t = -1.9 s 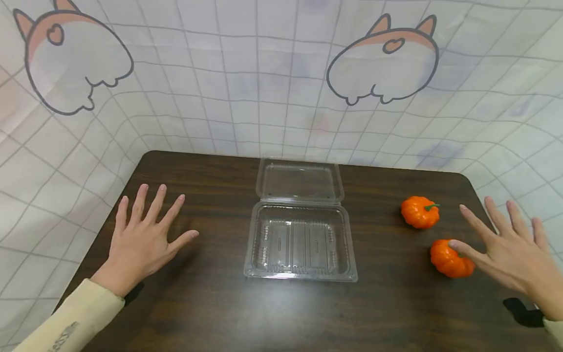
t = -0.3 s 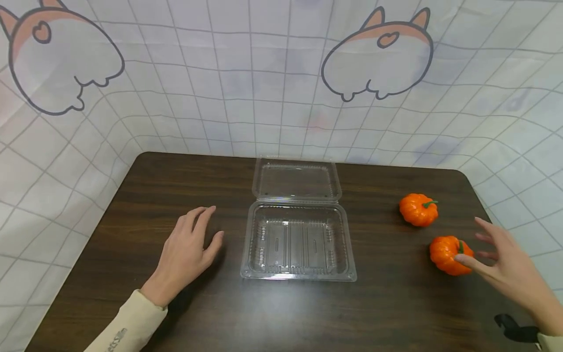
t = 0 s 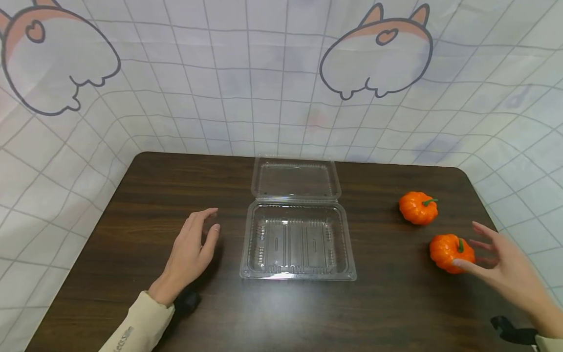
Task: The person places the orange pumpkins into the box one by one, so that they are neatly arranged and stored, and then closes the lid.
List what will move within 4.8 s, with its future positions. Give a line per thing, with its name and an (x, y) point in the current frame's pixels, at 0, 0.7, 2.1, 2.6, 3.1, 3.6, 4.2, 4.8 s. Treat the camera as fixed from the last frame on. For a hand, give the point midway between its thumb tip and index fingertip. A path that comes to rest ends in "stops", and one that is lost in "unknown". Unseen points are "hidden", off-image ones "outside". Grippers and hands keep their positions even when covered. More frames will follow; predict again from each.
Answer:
small orange pumpkin: (451, 253) (451, 253) (433, 233) (411, 218) (386, 213) (353, 207) (319, 207) (298, 212)
left hand: (219, 217) (235, 227) (247, 241) stops
right hand: (454, 237) (450, 245) (432, 229) (412, 219) (387, 213) (356, 207) (321, 207) (300, 212)

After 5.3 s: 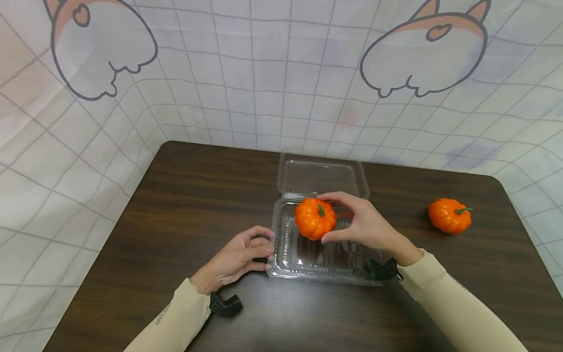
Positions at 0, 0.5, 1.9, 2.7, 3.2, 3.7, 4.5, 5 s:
small orange pumpkin: (315, 219) (307, 225) (303, 239) stops
right hand: (317, 218) (308, 223) (305, 232) (353, 205) (409, 192) (454, 198) (465, 204) (459, 208)

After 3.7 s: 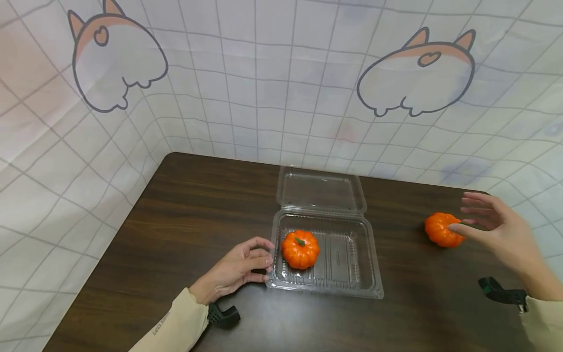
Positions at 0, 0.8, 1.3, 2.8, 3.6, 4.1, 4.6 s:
right hand: (448, 210) (460, 216) (454, 221) (447, 228) stops

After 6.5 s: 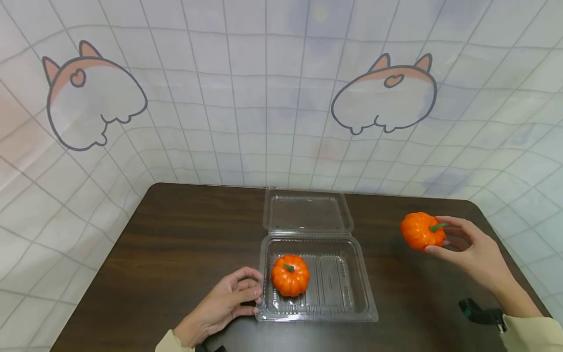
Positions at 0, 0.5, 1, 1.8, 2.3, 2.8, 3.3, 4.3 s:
small orange pumpkin: (423, 232) (415, 229) (404, 231) (386, 239) (377, 243) (368, 246) (355, 250) (340, 258)
right hand: (426, 231) (417, 229) (407, 232) (390, 240) (382, 242) (371, 245) (360, 250) (345, 255)

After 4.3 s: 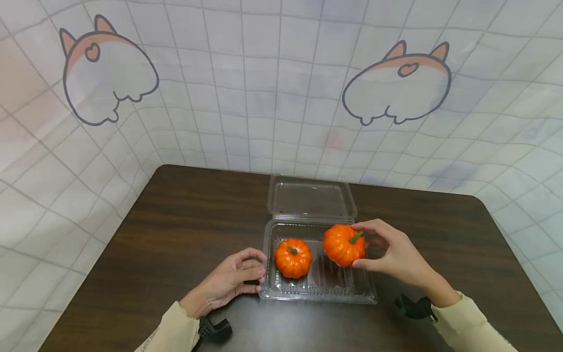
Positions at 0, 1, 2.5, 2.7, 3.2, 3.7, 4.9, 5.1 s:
small orange pumpkin: (344, 245) (335, 248) (329, 261) (332, 265) (335, 269) stops
right hand: (348, 243) (338, 244) (331, 251) (334, 249) (345, 238) (361, 210) (362, 203) (359, 202)

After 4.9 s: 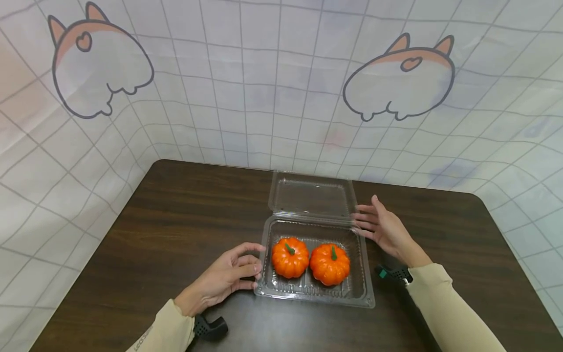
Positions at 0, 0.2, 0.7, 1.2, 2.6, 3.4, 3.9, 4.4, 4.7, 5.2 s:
clear plastic box's hinged lid: (313, 196) (313, 196) (314, 194) (315, 196) (323, 182) (327, 194) (331, 196) (334, 197) (336, 201) (335, 213)
left hand: (264, 256) (264, 256) (264, 255) (263, 256) (265, 257) (268, 268) stops
right hand: (361, 201) (358, 200) (352, 197) (352, 195) (361, 179) (368, 176) (369, 168) (368, 172) (370, 180) (367, 195)

